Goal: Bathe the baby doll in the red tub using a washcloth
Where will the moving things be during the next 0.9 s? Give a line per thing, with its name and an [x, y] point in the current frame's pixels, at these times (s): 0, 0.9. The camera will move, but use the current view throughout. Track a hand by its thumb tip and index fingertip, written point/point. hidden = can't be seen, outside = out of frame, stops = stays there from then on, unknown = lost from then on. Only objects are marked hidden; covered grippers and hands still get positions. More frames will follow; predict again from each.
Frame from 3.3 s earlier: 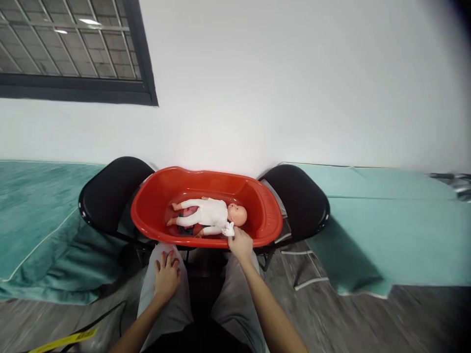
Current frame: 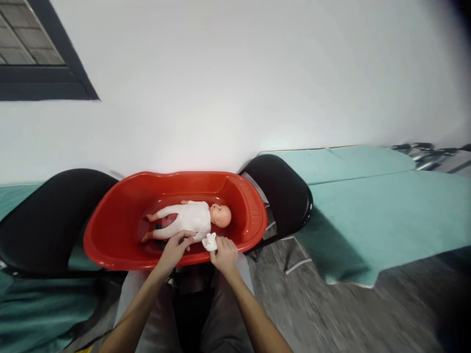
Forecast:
left hand: [194, 236]/[195, 236] [212, 225]/[218, 208]

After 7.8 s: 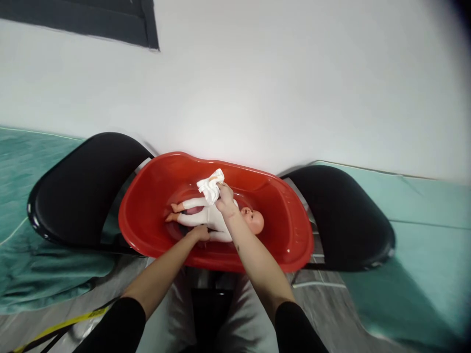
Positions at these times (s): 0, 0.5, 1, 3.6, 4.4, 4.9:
white washcloth with orange print: hidden [234, 195] [236, 210] [268, 249] [257, 251] [250, 248]

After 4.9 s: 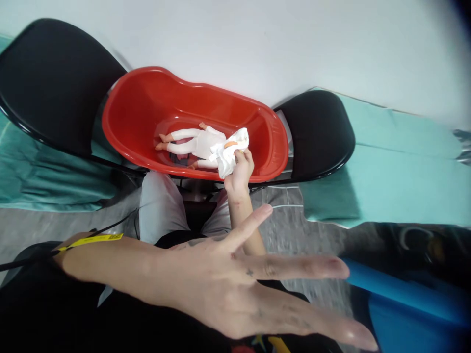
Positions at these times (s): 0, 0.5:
left hand: [304, 314]/[353, 335] [274, 305]/[344, 335]

